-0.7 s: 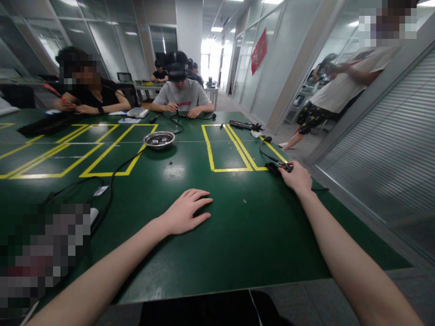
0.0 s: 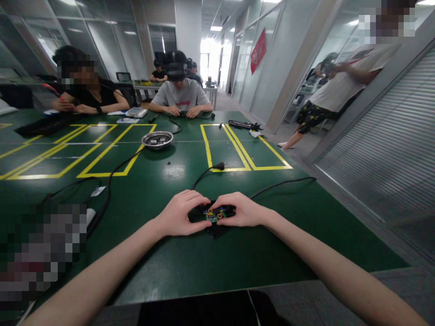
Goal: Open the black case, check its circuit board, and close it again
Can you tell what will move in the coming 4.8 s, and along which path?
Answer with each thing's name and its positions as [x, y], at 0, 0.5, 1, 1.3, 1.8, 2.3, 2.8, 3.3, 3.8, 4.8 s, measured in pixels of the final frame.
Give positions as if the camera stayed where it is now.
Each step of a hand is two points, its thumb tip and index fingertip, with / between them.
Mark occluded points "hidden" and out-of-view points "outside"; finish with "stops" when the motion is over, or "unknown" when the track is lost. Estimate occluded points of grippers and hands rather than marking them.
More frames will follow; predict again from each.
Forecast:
green circuit board with black power cord: [214, 216] [218, 209] [217, 212] [214, 208] [213, 206] [213, 204] [212, 206] [213, 206] [215, 214] [214, 214]
black case lid: [209, 206] [211, 199] [209, 193] stops
black case base: [217, 230] [220, 227] [220, 227] [220, 227] [220, 227] [220, 227] [220, 227] [220, 227] [220, 227] [216, 218]
left hand: [212, 222]/[211, 207] [210, 223]/[208, 203] [206, 212]/[205, 202] [203, 207]/[203, 208] [203, 206]/[202, 206] [206, 210]/[205, 203] [205, 208]/[206, 202] [205, 209]/[206, 202] [208, 220]/[207, 212] [202, 215]/[203, 217]
right hand: [217, 225]/[210, 214] [221, 213]/[214, 205] [221, 218]/[215, 204] [220, 216]/[208, 200] [216, 218]/[208, 194] [213, 220]/[206, 196] [214, 217]/[209, 199] [213, 218]/[213, 198] [226, 208]/[227, 210] [225, 208]/[233, 213]

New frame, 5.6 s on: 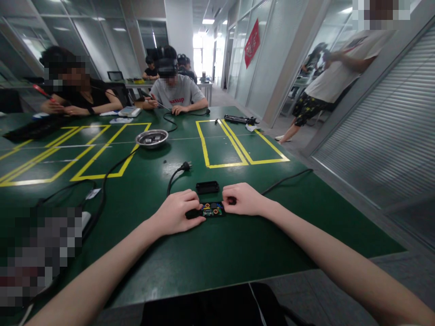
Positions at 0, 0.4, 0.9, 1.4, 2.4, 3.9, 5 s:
black case lid: [207, 187] [209, 188] [211, 205] [213, 208] [208, 196] [241, 159] [279, 153]
black case base: [213, 214] [213, 213] [214, 217] [214, 215] [208, 204] [239, 164] [277, 157]
left hand: [204, 217]/[198, 214] [207, 221]/[206, 181] [207, 221]/[211, 202] [208, 221]/[209, 206] [207, 198]/[204, 202] [205, 207]/[209, 194] [206, 209]/[210, 199]
right hand: [224, 204]/[231, 207] [217, 193]/[208, 178] [216, 205]/[214, 202] [216, 219]/[214, 206] [215, 206]/[202, 201] [238, 165]/[237, 153] [273, 157]/[281, 152]

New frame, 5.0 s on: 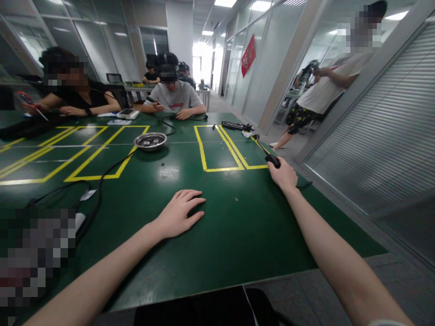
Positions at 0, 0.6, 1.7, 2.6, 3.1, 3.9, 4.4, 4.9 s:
green circuit board with black power cord: hidden [267, 164] [276, 163] [210, 221] [212, 211] [211, 213] [208, 212] [205, 209]
black case lid: [273, 159] [270, 161] [263, 164] [204, 212] [204, 195] stops
black case base: [271, 163] [265, 168] [266, 170] [211, 240] [212, 235] stops
left hand: [202, 213]/[206, 203] [202, 213]/[206, 203] [202, 213]/[206, 203] [211, 233]/[207, 215] [207, 228]/[207, 199] [204, 215]/[200, 213] [202, 218]/[197, 213] [199, 214]/[194, 210]
right hand: [268, 163]/[275, 158] [270, 163]/[272, 163] [268, 164]/[274, 162] [211, 231]/[202, 221] [211, 218]/[207, 208] [208, 223]/[205, 211] [209, 226]/[201, 204] [207, 225]/[198, 194]

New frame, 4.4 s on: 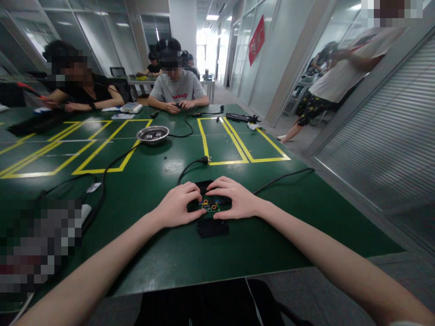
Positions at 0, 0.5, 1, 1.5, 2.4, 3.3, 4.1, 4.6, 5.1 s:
green circuit board with black power cord: [210, 206] [207, 202] [207, 202] [206, 199] [211, 217] [209, 210] [210, 210] [207, 204] [207, 204]
black case base: [213, 229] [213, 229] [213, 229] [213, 229] [213, 229] [211, 215] [210, 215] [208, 209] [207, 208]
left hand: [204, 210]/[199, 206] [201, 207]/[196, 203] [201, 207]/[199, 202] [201, 203]/[198, 201] [208, 233]/[199, 220] [198, 210]/[199, 211] [196, 208]/[200, 208] [194, 204]/[196, 192] [193, 203]/[197, 200]
right hand: [211, 219]/[203, 198] [209, 218]/[200, 188] [208, 214]/[200, 188] [217, 198]/[217, 197] [222, 221]/[227, 218] [221, 211]/[224, 212] [219, 212]/[226, 210] [216, 205]/[209, 177] [216, 203]/[212, 197]

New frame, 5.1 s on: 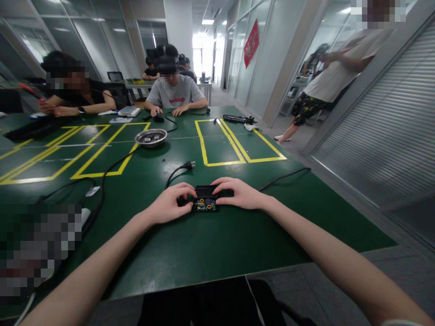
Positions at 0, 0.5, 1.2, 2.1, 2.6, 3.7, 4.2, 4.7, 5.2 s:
black case lid: [206, 191] [205, 193] [205, 198] [205, 199] [203, 196] [205, 197] [210, 202] [229, 168] [275, 150]
black case base: [206, 209] [206, 209] [206, 210] [205, 205] [204, 203] [206, 203] [210, 208] [227, 173] [274, 154]
left hand: [192, 205]/[196, 202] [191, 204]/[192, 196] [191, 205]/[194, 201] [201, 209]/[200, 199] [203, 204]/[200, 197] [204, 207]/[202, 198] [205, 205]/[197, 208] [206, 207]/[206, 186] [208, 214]/[209, 193]
right hand: [215, 204]/[211, 198] [217, 196]/[205, 188] [214, 207]/[214, 204] [211, 208]/[203, 196] [214, 205]/[201, 198] [209, 206]/[207, 196] [208, 214]/[197, 200] [229, 176]/[222, 162] [272, 152]/[273, 150]

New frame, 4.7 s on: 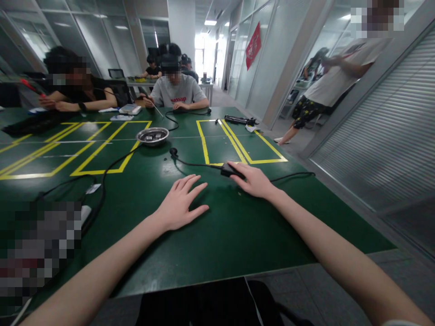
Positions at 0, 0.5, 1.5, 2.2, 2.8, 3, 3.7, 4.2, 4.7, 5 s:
green circuit board with black power cord: hidden hidden hidden hidden [272, 161] [272, 163] [277, 163] [278, 161] [226, 188] [216, 205]
black case lid: [230, 168] [276, 152] [307, 142] [273, 157] [277, 155] [276, 157] [272, 158] [271, 159] [213, 182] [206, 200]
black case base: [229, 173] [275, 155] [305, 147] [272, 161] [270, 164] [270, 166] [270, 166] [269, 165] [216, 192] [214, 212]
left hand: [207, 207]/[208, 186] [209, 214]/[210, 193] [210, 214]/[210, 193] [211, 215]/[210, 193] [210, 215]/[210, 193] [210, 215]/[210, 193] [210, 215]/[209, 193] [210, 215]/[210, 193] [210, 210]/[213, 190] [213, 217]/[213, 203]
right hand: [231, 176]/[224, 163] [273, 154]/[275, 151] [297, 146]/[311, 136] [267, 159]/[272, 153] [275, 154]/[277, 155] [278, 154]/[278, 157] [267, 156]/[282, 149] [266, 160]/[272, 161] [218, 194]/[216, 187] [210, 211]/[206, 203]

